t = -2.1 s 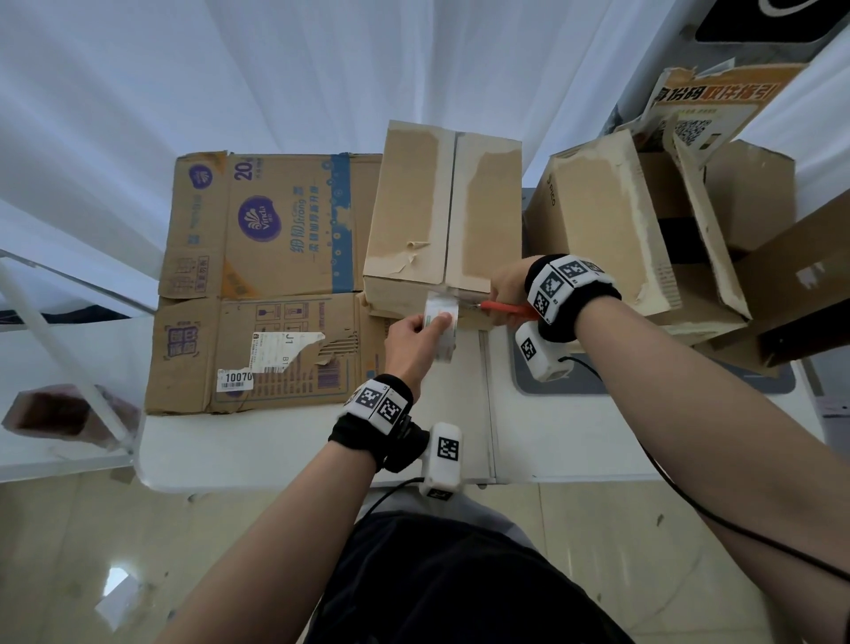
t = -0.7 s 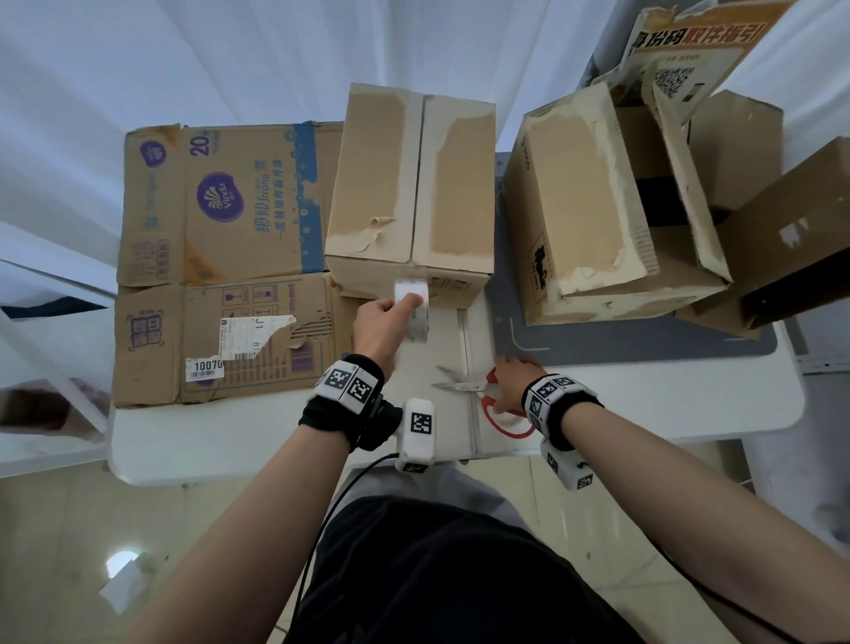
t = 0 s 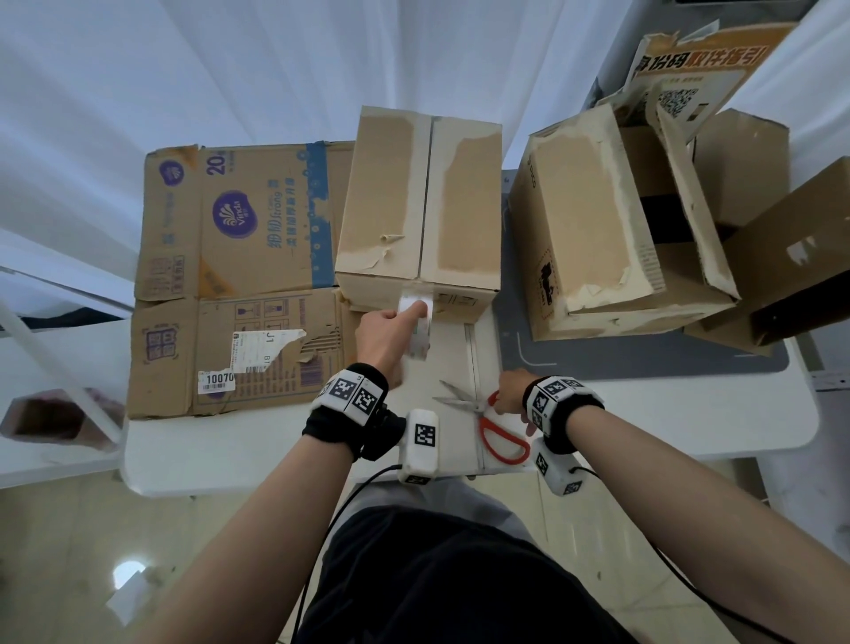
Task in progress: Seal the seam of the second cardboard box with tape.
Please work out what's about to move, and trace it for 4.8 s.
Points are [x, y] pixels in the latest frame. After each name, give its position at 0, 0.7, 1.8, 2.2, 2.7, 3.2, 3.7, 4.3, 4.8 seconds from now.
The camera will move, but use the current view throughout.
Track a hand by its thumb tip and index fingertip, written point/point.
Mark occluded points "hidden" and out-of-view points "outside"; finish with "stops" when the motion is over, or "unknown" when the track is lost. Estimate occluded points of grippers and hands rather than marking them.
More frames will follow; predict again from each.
roll of clear tape: [416, 325] [416, 331] [403, 350] [395, 356] [388, 356] [388, 357] [396, 356] [400, 353] [395, 343]
left hand: [427, 308]/[418, 323] [420, 288]/[402, 310] [410, 307]/[397, 331] [396, 317]/[389, 341] [390, 319]/[381, 337] [390, 316]/[381, 340] [400, 315]/[391, 339] [402, 314]/[394, 338] [390, 315]/[400, 335]
right hand: [499, 401]/[510, 395] [447, 312]/[423, 296] [422, 285]/[415, 295] [420, 301]/[421, 307] [418, 267]/[421, 294] [402, 283]/[424, 275] [403, 291]/[432, 286] [423, 297]/[433, 282] [423, 305]/[437, 325]

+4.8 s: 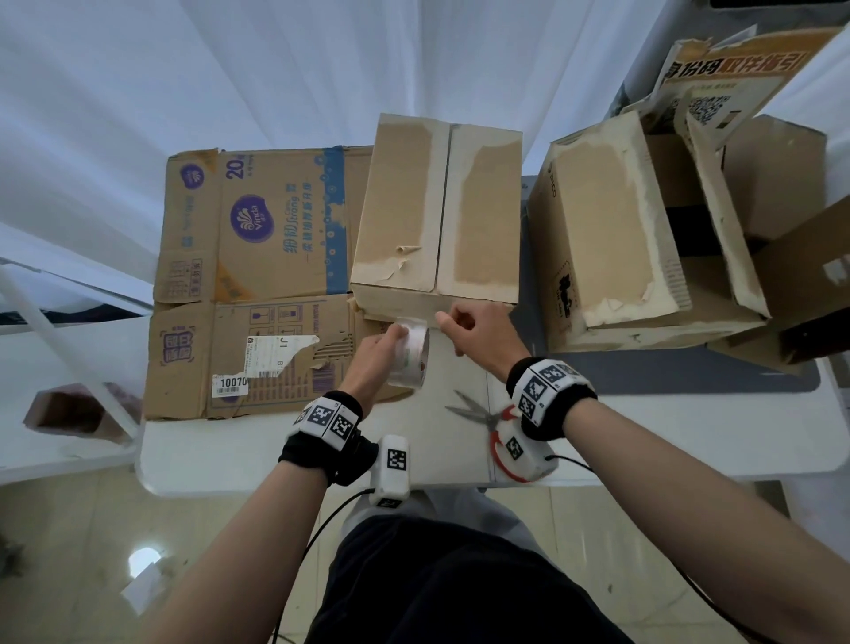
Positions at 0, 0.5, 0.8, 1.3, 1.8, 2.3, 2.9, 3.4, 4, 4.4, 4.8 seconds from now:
roll of clear tape: [409, 355] [423, 351] [423, 354] [447, 347] [441, 347] [444, 341] [460, 354] [545, 366] hidden hidden hidden
left hand: [405, 327]/[414, 347] [413, 334]/[405, 317] [408, 333]/[406, 330] [429, 333]/[428, 335] [423, 343]/[422, 340] [424, 338]/[403, 338] [408, 352]/[397, 355] [454, 351]/[444, 357] [429, 311]/[420, 311] [439, 303]/[438, 278] [435, 298]/[435, 290]
right hand: [438, 317]/[452, 337] [426, 375]/[424, 361] [421, 383]/[421, 359] [434, 373]/[439, 355] [432, 372]/[440, 367] [436, 364]/[438, 352] [457, 384]/[462, 381] [548, 396]/[535, 387] [527, 358]/[520, 347] [448, 294]/[446, 274] [442, 307]/[444, 299]

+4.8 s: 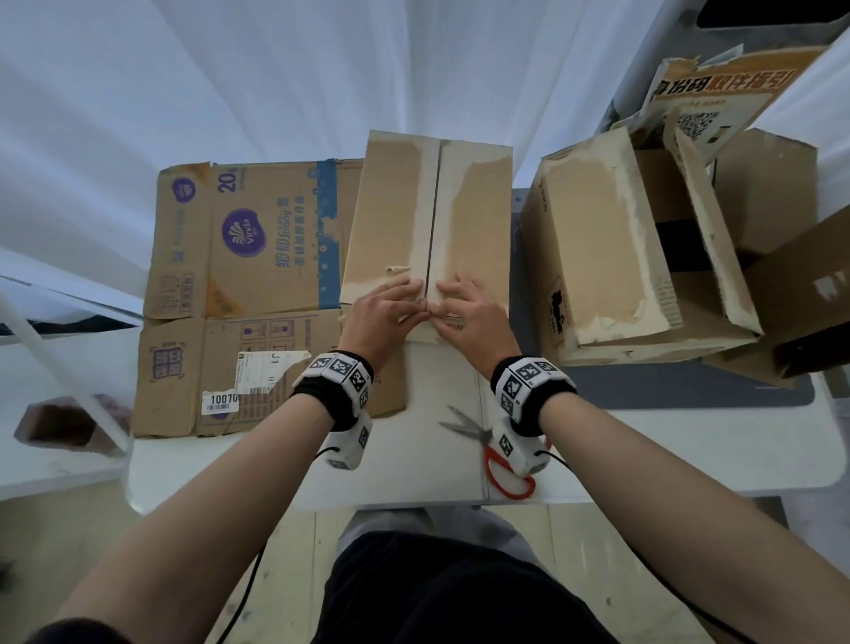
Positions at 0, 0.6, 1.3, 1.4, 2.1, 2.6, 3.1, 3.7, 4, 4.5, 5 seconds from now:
left hand: [425, 316]/[426, 307] [427, 315]/[418, 317] [416, 322]/[408, 315] [416, 319]/[410, 317] [433, 344]/[418, 324] [424, 324]/[413, 223] [421, 262]/[411, 171] [431, 212]/[415, 154] [431, 208]/[415, 155] [431, 178]/[416, 163] [433, 159]/[423, 158]
right hand: [432, 324]/[434, 316] [438, 324]/[437, 320] [429, 317]/[439, 318] [429, 314]/[438, 317] [426, 334]/[439, 328] [428, 319]/[437, 220] [428, 293]/[429, 195] [427, 254]/[433, 165] [427, 219]/[440, 143] [435, 173]/[435, 166] [438, 163]/[434, 162]

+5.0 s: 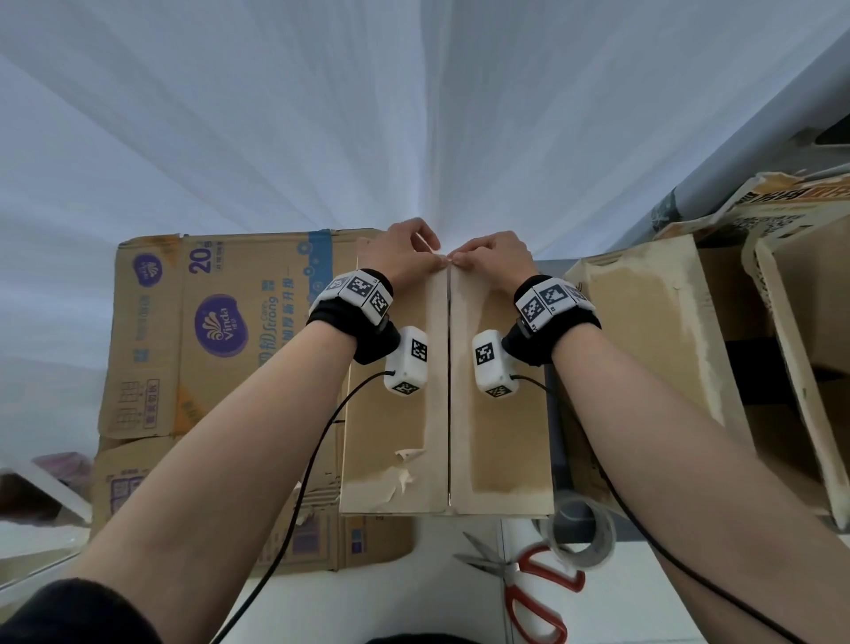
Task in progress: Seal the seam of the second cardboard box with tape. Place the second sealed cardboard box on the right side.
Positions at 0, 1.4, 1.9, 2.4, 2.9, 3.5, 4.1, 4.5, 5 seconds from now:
plain brown PICO cardboard box: [448, 382] [450, 387] [415, 384] [386, 377] [379, 392] [341, 418] [367, 422] [426, 384] [714, 375]
left hand: [448, 259]/[436, 255] [395, 360]/[360, 353] [343, 392]/[328, 381] [337, 416]/[300, 369] [296, 436]/[317, 447] [235, 491]/[220, 433] [278, 538]/[274, 466] [305, 640]/[323, 483] [750, 641]/[640, 492]
right hand: [453, 259]/[449, 261] [551, 358]/[524, 363] [514, 379]/[508, 393] [461, 390]/[467, 379] [398, 390]/[427, 326] [434, 397]/[457, 330] [418, 443]/[479, 396] [533, 420]/[596, 361] outside

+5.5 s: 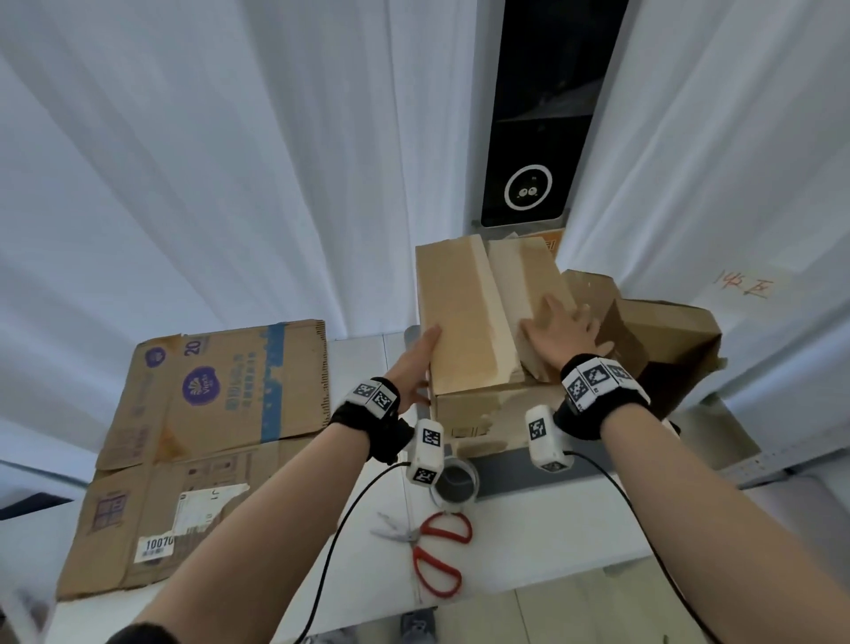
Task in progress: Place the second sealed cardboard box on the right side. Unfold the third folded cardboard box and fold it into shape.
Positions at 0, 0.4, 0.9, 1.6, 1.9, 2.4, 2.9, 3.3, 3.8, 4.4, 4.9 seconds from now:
plain brown PICO cardboard box: [494, 332] [507, 329] [530, 323] stops
Vinda cardboard box with blue print: [206, 445] [206, 445] [206, 445] [206, 445] [206, 445] [198, 436] [207, 437] [234, 437] [222, 420] [204, 365] [221, 351]
left hand: [435, 322]/[450, 347] [445, 311]/[446, 339] [385, 328]/[390, 343] [185, 450]/[186, 456] [177, 480]/[175, 485] [190, 477]/[192, 482] [145, 485]/[117, 485] [137, 493]/[126, 502] [118, 445]/[102, 440] [128, 333]/[129, 317] [183, 314]/[175, 298]
right hand: [522, 323]/[546, 298] [463, 319]/[483, 289] [387, 295]/[399, 270] [306, 423]/[320, 427] [308, 463]/[324, 470] [316, 464]/[327, 461] [323, 461]/[317, 458] [363, 458]/[360, 461] [310, 423]/[338, 404] [90, 306]/[171, 288] [171, 291]/[228, 275]

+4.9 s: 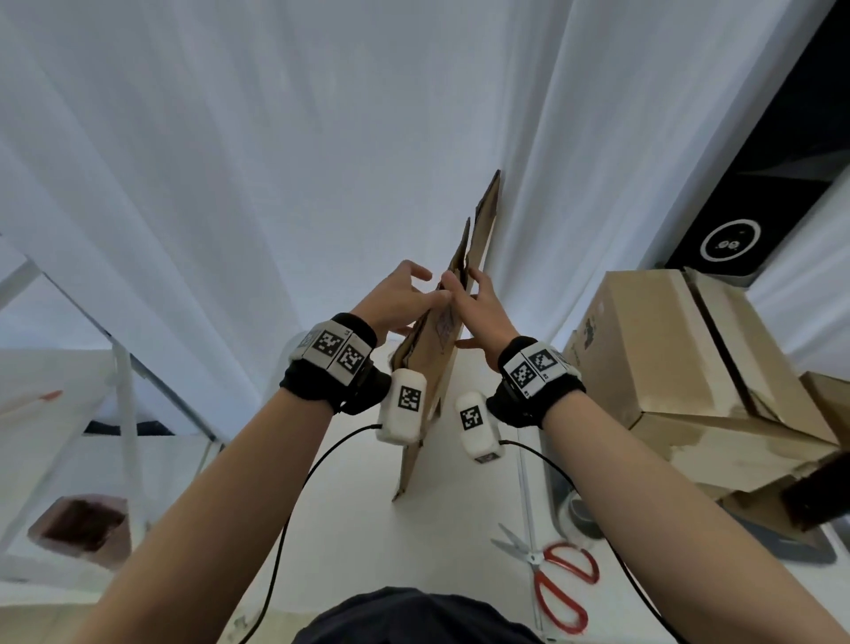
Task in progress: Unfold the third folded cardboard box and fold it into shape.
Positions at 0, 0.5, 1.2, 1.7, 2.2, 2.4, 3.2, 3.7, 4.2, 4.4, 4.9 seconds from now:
left hand: [449, 292]/[433, 277] [423, 318]/[421, 298] [395, 306]/[400, 293] [371, 295]/[372, 285] [371, 278]/[366, 268] [369, 280]/[369, 267] [369, 277]/[368, 265] [357, 276]/[353, 256] [406, 275]/[390, 231] [409, 280]/[403, 229] [391, 275]/[399, 223]
right hand: [441, 270]/[465, 266] [471, 299]/[470, 273] [419, 410]/[425, 394] [409, 400]/[416, 399] [402, 385]/[404, 389] [385, 392]/[408, 382] [476, 384]/[471, 378] [438, 418]/[445, 412] [455, 412]/[450, 413] [442, 434]/[444, 415] [419, 473]/[387, 370]

